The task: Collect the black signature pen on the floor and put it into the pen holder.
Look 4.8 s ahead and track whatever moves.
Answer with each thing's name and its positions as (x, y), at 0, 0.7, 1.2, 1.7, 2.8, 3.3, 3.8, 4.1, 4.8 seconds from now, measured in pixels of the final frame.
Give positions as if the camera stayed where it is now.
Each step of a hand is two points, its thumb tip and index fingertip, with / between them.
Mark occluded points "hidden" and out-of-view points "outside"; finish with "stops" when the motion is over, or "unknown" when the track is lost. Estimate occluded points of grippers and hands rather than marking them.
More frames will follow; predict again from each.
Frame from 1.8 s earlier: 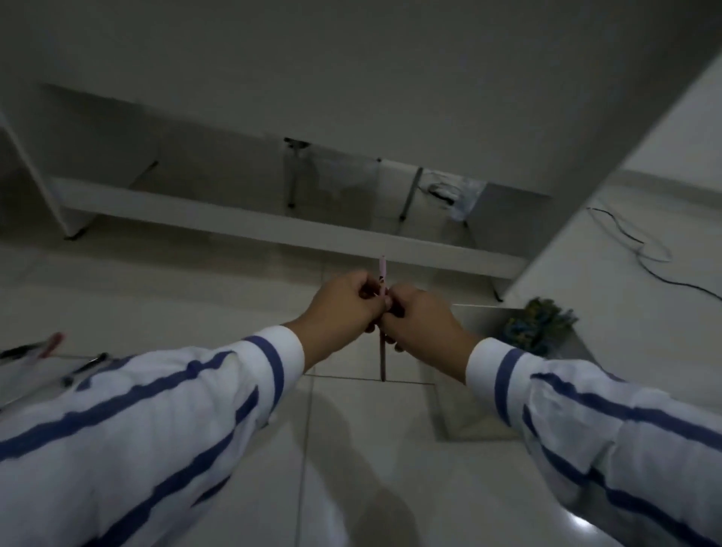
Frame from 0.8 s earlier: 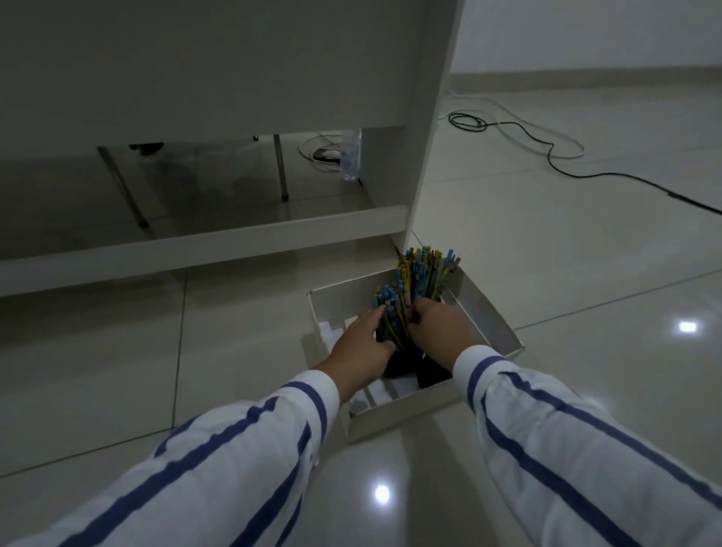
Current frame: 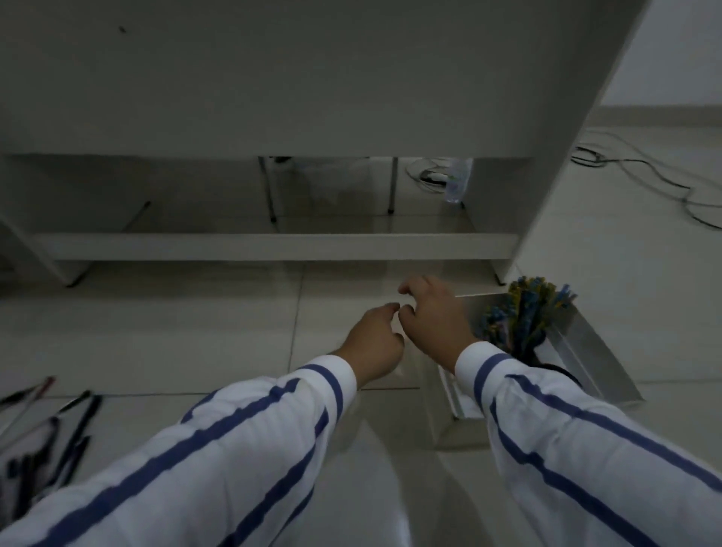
bunch of black pens: (56, 451) (56, 451) (56, 451) (55, 489) (79, 471) (102, 461) (70, 444) (42, 424) outside
left hand: (398, 331)/(401, 305) outside/(29, 331) outside/(36, 439) (12, 481)/(40, 456) (61, 452)/(55, 458) (51, 455)/(52, 444) (41, 440)/(60, 428) (15, 418)/(52, 412) outside
right hand: (406, 305)/(401, 290) (21, 370)/(30, 346) (57, 479)/(72, 475) (69, 472)/(77, 478) (79, 441)/(74, 456) (89, 455)/(80, 458) (52, 439)/(63, 432) (13, 419)/(24, 419) outside

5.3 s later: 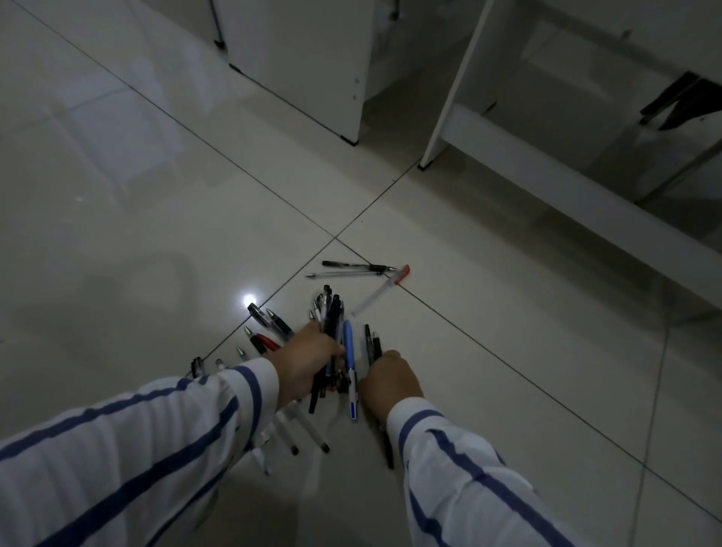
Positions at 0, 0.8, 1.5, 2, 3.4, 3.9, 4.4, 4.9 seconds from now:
bunch of black pens: (326, 347) (357, 349) (502, 376) outside outside outside outside hidden
left hand: (339, 351)/(344, 338) (369, 358)/(368, 343) (507, 392)/(556, 384) outside outside outside outside outside
right hand: (374, 376)/(380, 368) (410, 385)/(410, 366) (505, 377)/(498, 370) outside outside outside outside outside

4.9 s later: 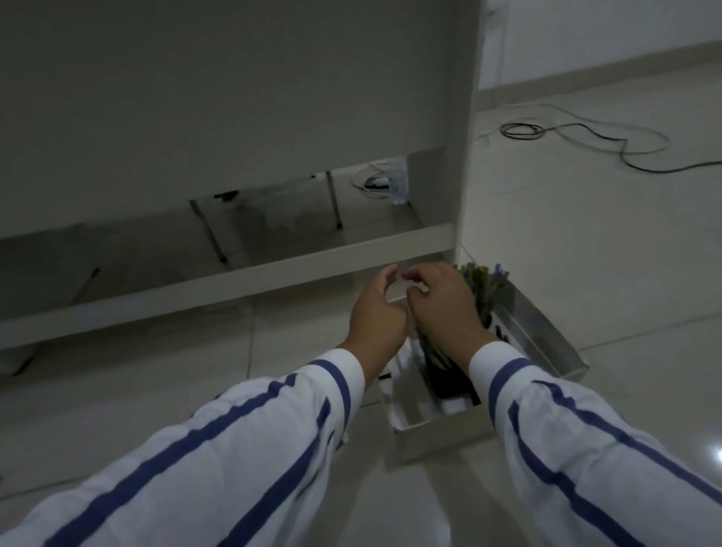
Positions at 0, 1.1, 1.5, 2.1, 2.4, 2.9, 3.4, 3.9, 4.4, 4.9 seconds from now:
left hand: (397, 310)/(398, 266) outside outside outside outside outside outside outside outside outside
right hand: (416, 289)/(405, 276) outside outside outside outside outside outside outside outside outside

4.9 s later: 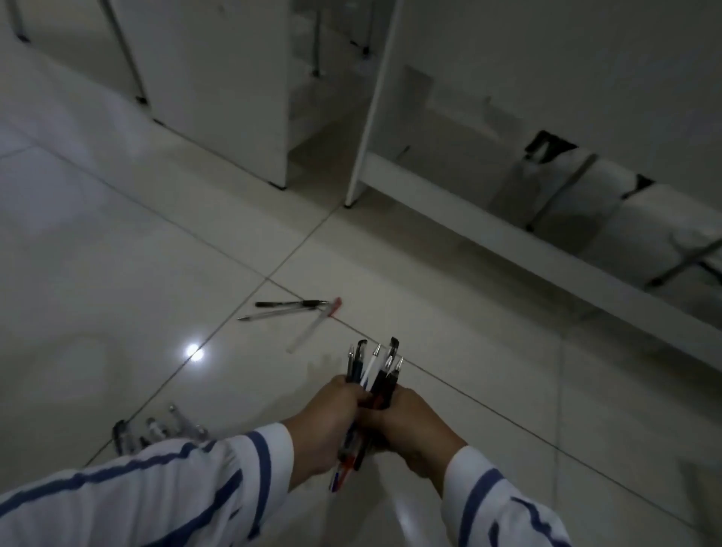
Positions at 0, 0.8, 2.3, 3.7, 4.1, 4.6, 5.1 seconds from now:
bunch of blue, red and black pens: (365, 404) outside outside outside hidden hidden hidden
left hand: (370, 399)/(377, 386) outside outside outside (574, 380)/(596, 302) (211, 401)/(231, 346) (124, 450)/(146, 395)
right hand: (349, 423)/(345, 396) outside outside outside (626, 373)/(603, 313) (223, 419)/(228, 379) (181, 464)/(207, 429)

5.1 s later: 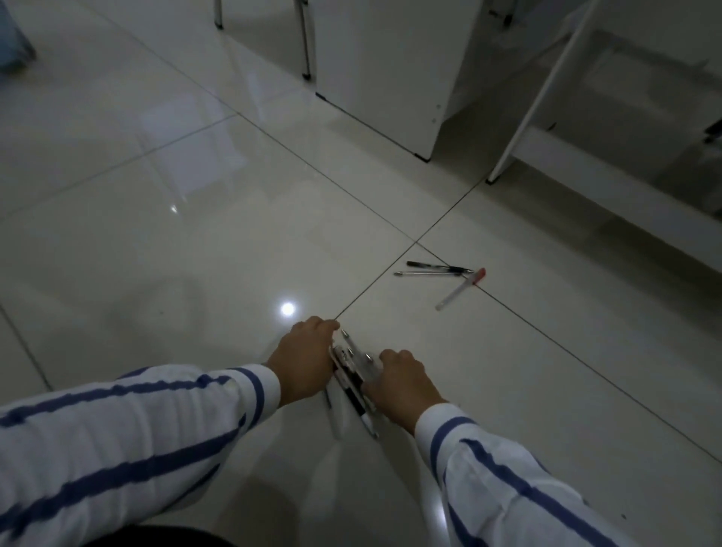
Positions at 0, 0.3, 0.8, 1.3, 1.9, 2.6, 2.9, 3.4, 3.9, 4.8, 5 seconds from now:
bunch of white, clear and black pens: (354, 378) (353, 373) (372, 356) (340, 316) (294, 326) (354, 328) (401, 295) (379, 295) (373, 297) (552, 347) outside
small bunch of black, clear and red-capped pens: (444, 275) (444, 275) (444, 275) (444, 275) (444, 275) (444, 275) (444, 275) (444, 272) (431, 287) (583, 368) outside
left hand: (324, 356)/(336, 319) (313, 366)/(315, 360) (330, 353)/(330, 337) (348, 339)/(355, 308) (305, 329)/(304, 329) (372, 325)/(381, 324) (420, 300)/(429, 294) (393, 293)/(392, 285) (389, 296)/(388, 289) (602, 345)/(609, 340) outside
right hand: (365, 378)/(379, 358) (362, 377)/(370, 359) (368, 361)/(368, 357) (326, 307)/(329, 301) (319, 359)/(339, 358) (369, 317)/(366, 323) (408, 275)/(399, 279) (446, 293)/(448, 253) (437, 286)/(430, 286) (576, 365)/(563, 352) outside

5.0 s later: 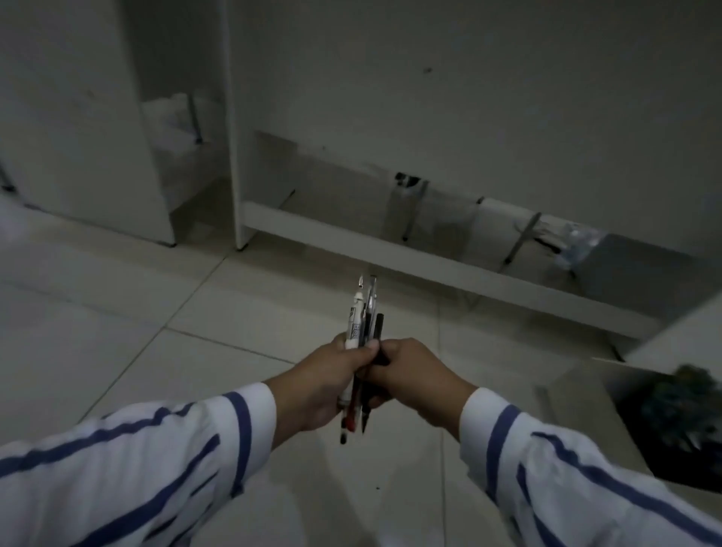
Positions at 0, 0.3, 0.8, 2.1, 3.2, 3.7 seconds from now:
bunch of white, clear and black pens: (358, 355) (617, 392) outside outside outside outside
small bunch of black, clear and red-capped pens: (368, 374) (596, 409) outside outside hidden hidden
left hand: (376, 342)/(377, 342) (633, 377)/(658, 407) outside outside outside outside
right hand: (358, 370)/(349, 362) (606, 405)/(602, 403) outside outside outside outside

